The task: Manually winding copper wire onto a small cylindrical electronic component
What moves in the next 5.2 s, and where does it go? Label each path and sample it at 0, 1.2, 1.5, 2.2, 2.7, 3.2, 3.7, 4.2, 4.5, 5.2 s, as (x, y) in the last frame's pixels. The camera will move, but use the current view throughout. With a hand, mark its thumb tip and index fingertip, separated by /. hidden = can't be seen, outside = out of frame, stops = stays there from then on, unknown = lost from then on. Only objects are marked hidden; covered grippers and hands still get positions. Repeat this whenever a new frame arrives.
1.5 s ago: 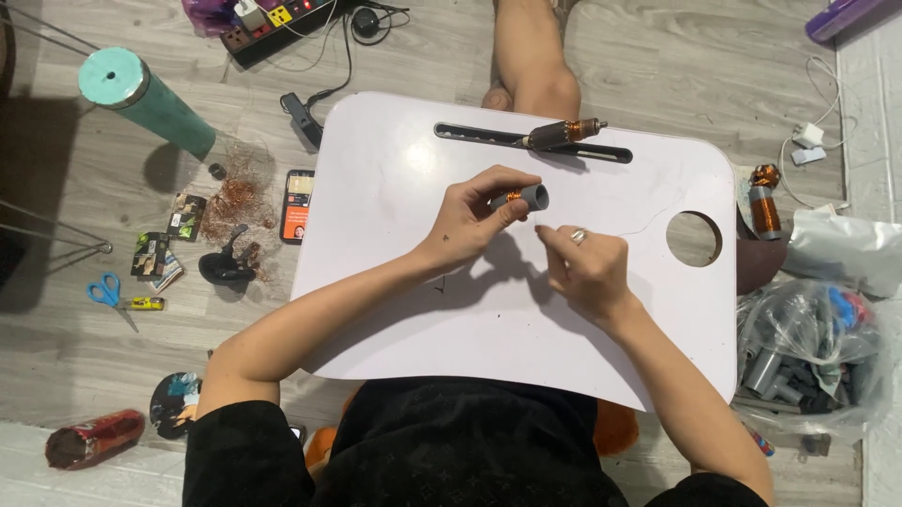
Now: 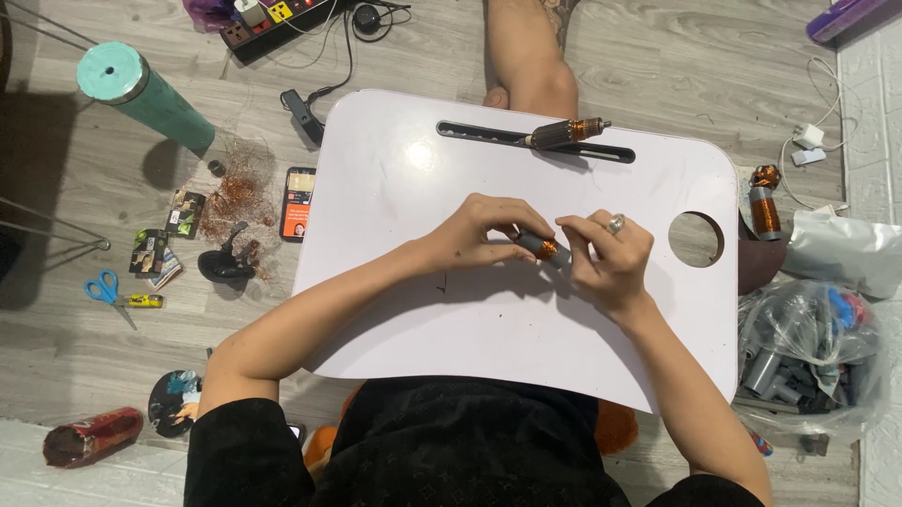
gray tube wound with copper wire: (544, 249) (534, 204) (529, 200) (529, 209) hidden hidden hidden (533, 230) (541, 235) (520, 194)
left hand: (538, 257)/(552, 233) (534, 217)/(539, 187) (538, 211)/(537, 189) (533, 218)/(541, 205) (532, 227)/(529, 222) (530, 230)/(535, 220) (527, 216)/(522, 207) (534, 235)/(534, 219) (546, 245)/(549, 220) (532, 200)/(526, 183)
right hand: (569, 219)/(559, 224) (531, 234)/(530, 228) (541, 224)/(535, 222) (551, 220)/(548, 224) (548, 220)/(543, 226) (551, 218)/(548, 225) (540, 224)/(546, 233) (555, 213)/(551, 220) (557, 213)/(553, 214) (543, 220)/(552, 217)

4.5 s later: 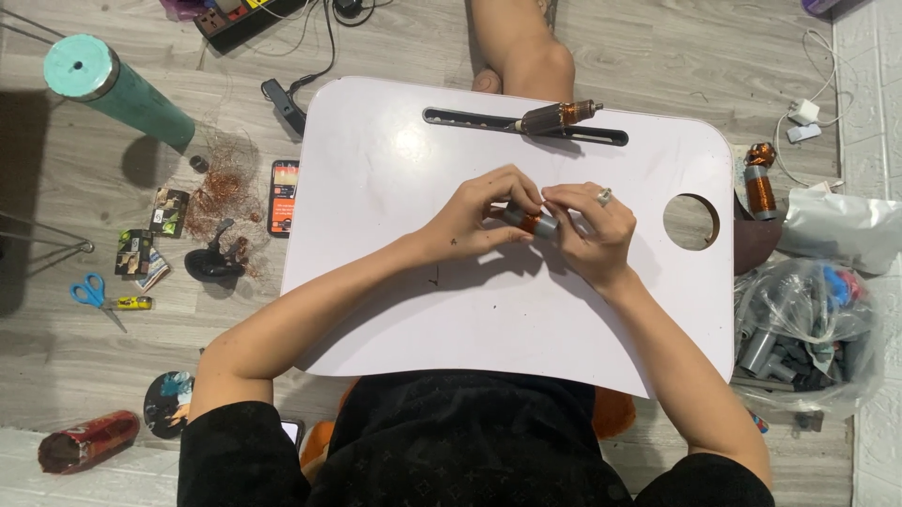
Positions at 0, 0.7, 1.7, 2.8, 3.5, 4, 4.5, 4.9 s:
gray tube wound with copper wire: (530, 221) (507, 179) (516, 186) (661, 49) hidden hidden (694, 173) (542, 216)
left hand: (536, 231)/(537, 205) (520, 185)/(513, 167) (524, 202)/(519, 174) (520, 204)/(521, 150) (514, 201)/(520, 153) (516, 197)/(522, 153) (505, 164)/(506, 141) (527, 225)/(554, 198)
right hand: (546, 198)/(542, 199) (533, 206)/(541, 202) (528, 206)/(523, 206) (637, 67)/(656, 33) outside unknown

